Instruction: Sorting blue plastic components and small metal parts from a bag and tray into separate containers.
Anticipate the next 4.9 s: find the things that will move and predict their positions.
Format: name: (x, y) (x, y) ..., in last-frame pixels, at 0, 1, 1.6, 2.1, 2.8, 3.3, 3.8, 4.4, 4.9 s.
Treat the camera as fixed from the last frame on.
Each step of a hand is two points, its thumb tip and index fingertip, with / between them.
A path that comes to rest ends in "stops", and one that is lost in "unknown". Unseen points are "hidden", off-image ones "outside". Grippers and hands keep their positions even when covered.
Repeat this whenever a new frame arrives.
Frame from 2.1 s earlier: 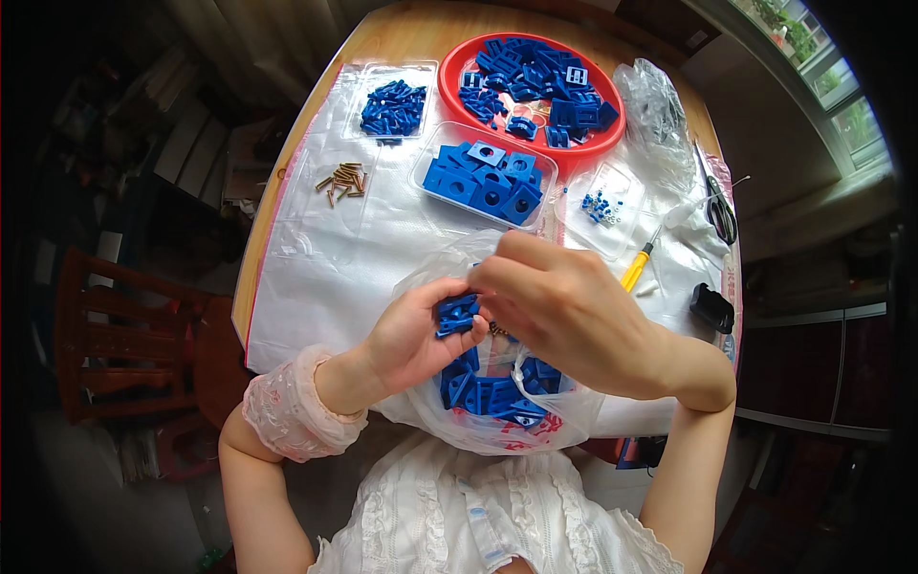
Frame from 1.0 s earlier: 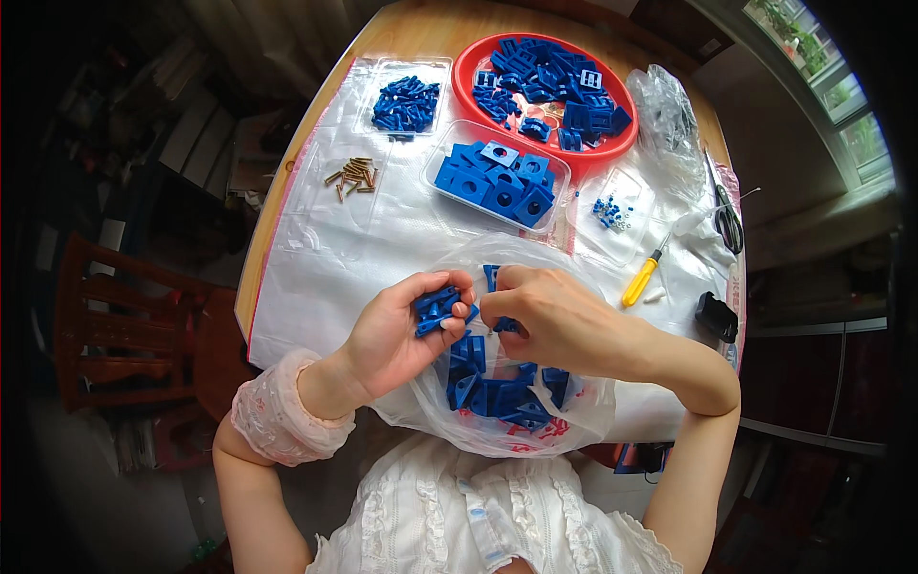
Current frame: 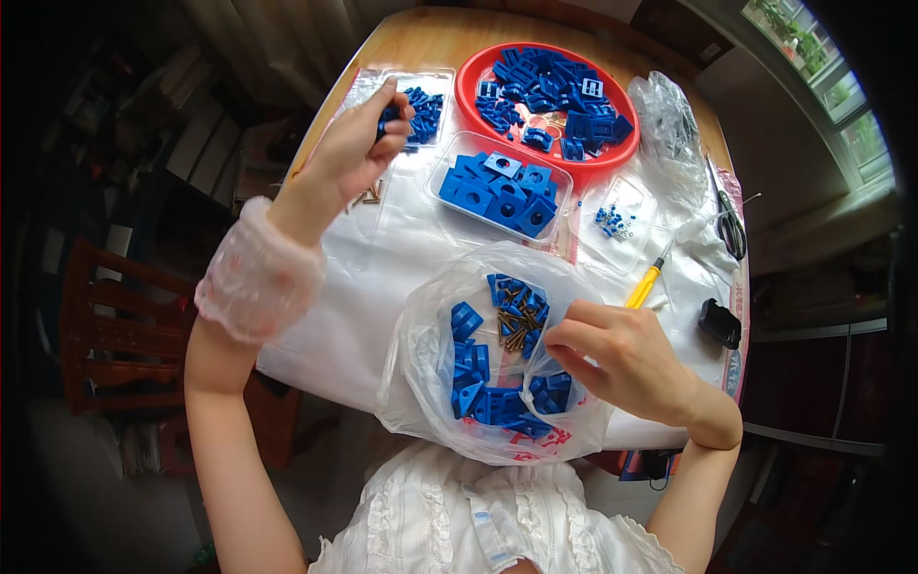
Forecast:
handful of small blue plastic pins: hidden hidden hidden hidden (494, 335) (485, 320) (489, 318) (492, 315) (490, 330)
left hand: (390, 78)/(397, 101) (488, 233)/(500, 234) (500, 320)/(511, 308) (490, 334)/(502, 328) (498, 287)/(531, 306) (508, 299)/(522, 282) (504, 310)/(513, 280) (502, 326)/(498, 300) (492, 294)/(517, 304)
right hand: (560, 356)/(566, 347) (575, 377)/(570, 366) (551, 359)/(547, 341) (539, 371)/(526, 360) (508, 354)/(495, 323) (597, 305)/(593, 296) (574, 309)/(558, 284) (534, 285)/(523, 272) (534, 304)/(519, 286)

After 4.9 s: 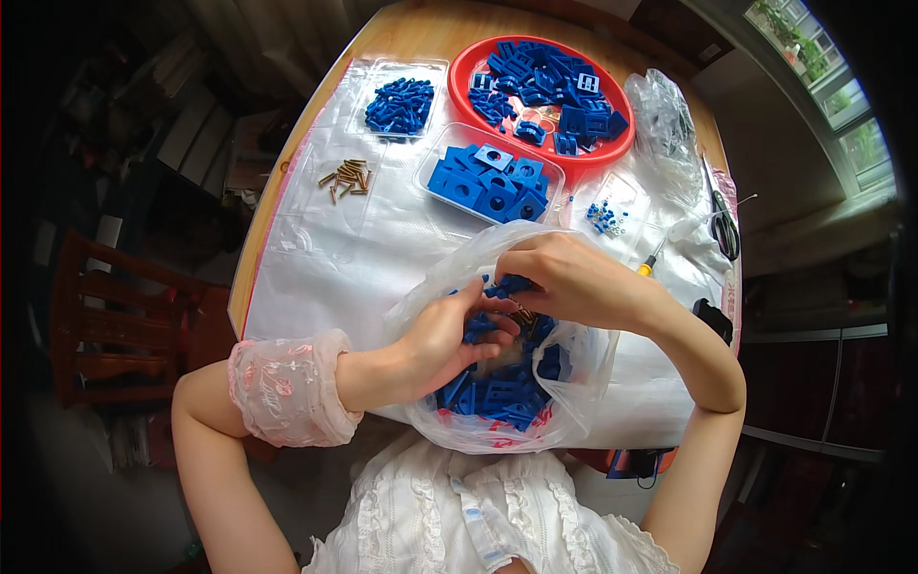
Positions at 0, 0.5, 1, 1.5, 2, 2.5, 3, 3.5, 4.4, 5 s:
handful of small blue plastic pins: hidden hidden hidden hidden hidden hidden (464, 354) (424, 298) hidden hidden
left hand: (480, 289)/(506, 299) (494, 292)/(508, 316) (404, 58)/(390, 70) (416, 63)/(413, 59) (467, 320)/(474, 314) (471, 323)/(468, 310) (474, 334)/(496, 349) (460, 249)/(450, 295) (408, 72)/(403, 65) (466, 312)/(472, 305)
right hand: (523, 300)/(507, 281) (542, 293)/(532, 276) (533, 289)/(521, 272) (531, 292)/(518, 278) (525, 286)/(518, 274) (521, 297)/(522, 288) (524, 319)/(526, 303) (525, 308)/(527, 292) (497, 313)/(492, 289) (546, 330)/(543, 324)

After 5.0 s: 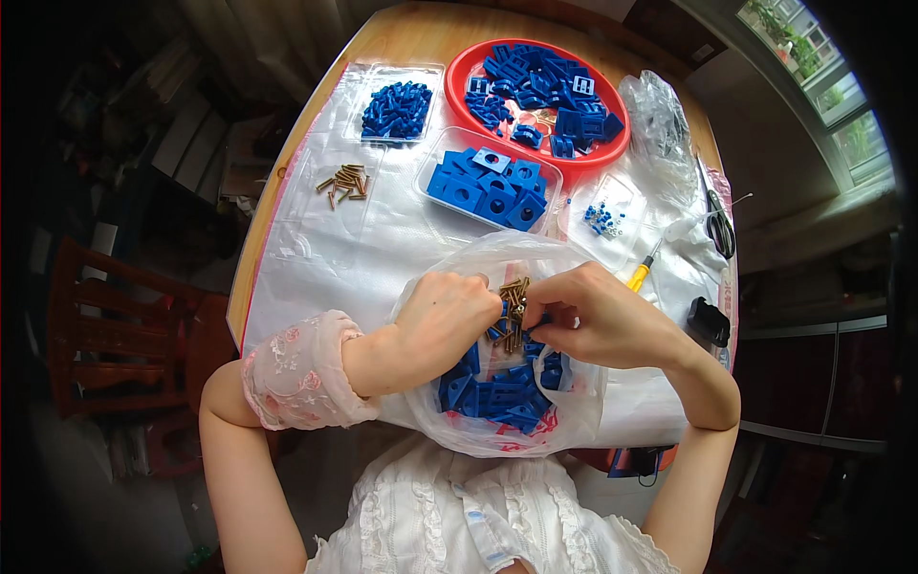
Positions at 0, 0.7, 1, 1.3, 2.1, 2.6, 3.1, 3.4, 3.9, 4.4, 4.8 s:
handful of small blue plastic pins: hidden (483, 320) (475, 323) (467, 327) (447, 335) (449, 332) (461, 325) (460, 346) (473, 319) hidden hidden
left hand: (467, 315)/(473, 308) (484, 285)/(509, 308) (476, 345)/(488, 336) (472, 346)/(472, 342) (472, 323)/(470, 340) (468, 315)/(478, 328) (474, 293)/(492, 314) (473, 321)/(489, 333) (492, 290)/(508, 312) (377, 93)/(381, 100) (395, 88)/(394, 91)
right hand: (548, 332)/(545, 326) (507, 337)/(506, 320) (511, 327)/(509, 312) (510, 330)/(502, 313) (505, 325)/(499, 314) (505, 322)/(501, 309) (521, 311)/(518, 296) (502, 319)/(498, 305) (532, 305)/(531, 286) (583, 314)/(579, 306) (560, 309)/(551, 295)

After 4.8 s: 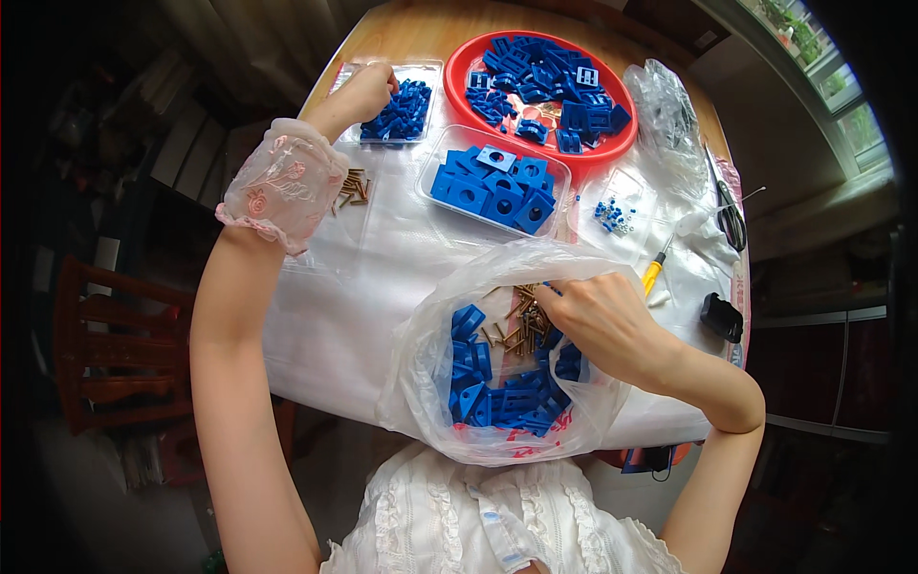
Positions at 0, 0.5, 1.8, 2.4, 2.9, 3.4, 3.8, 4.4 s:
translucent plastic bag of parts: (505, 353) (515, 355) (539, 356) (544, 358) (548, 362) (536, 359) stops
left hand: (391, 87)/(390, 90) (401, 75)/(406, 69) (558, 310)/(562, 290) (562, 335)/(600, 307) (582, 338)/(598, 324) (545, 318)/(567, 309) (541, 319)/(561, 305) (534, 327)/(554, 321)
right hand: (571, 311)/(562, 297) (596, 296)/(590, 287) (605, 378)/(598, 363) (606, 396)/(602, 381) (601, 402)/(596, 383) (600, 403)/(589, 376) (602, 404)/(592, 381) (589, 335)/(579, 305)

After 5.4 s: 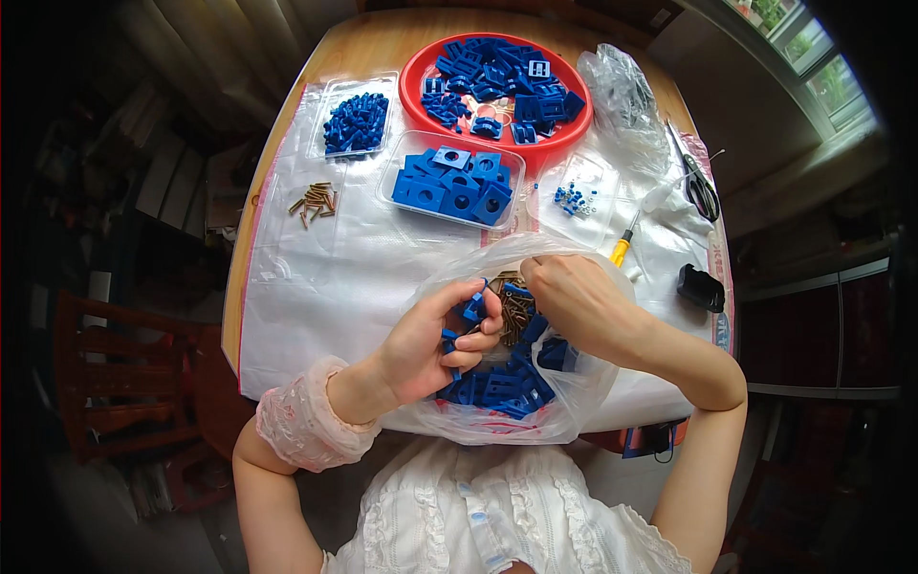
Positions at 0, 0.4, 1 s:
left hand: (477, 279)/(487, 310) (462, 280)/(475, 302) (470, 284)/(507, 285)
right hand: (554, 296)/(544, 283) (531, 303)/(522, 295) (518, 350)/(509, 327)

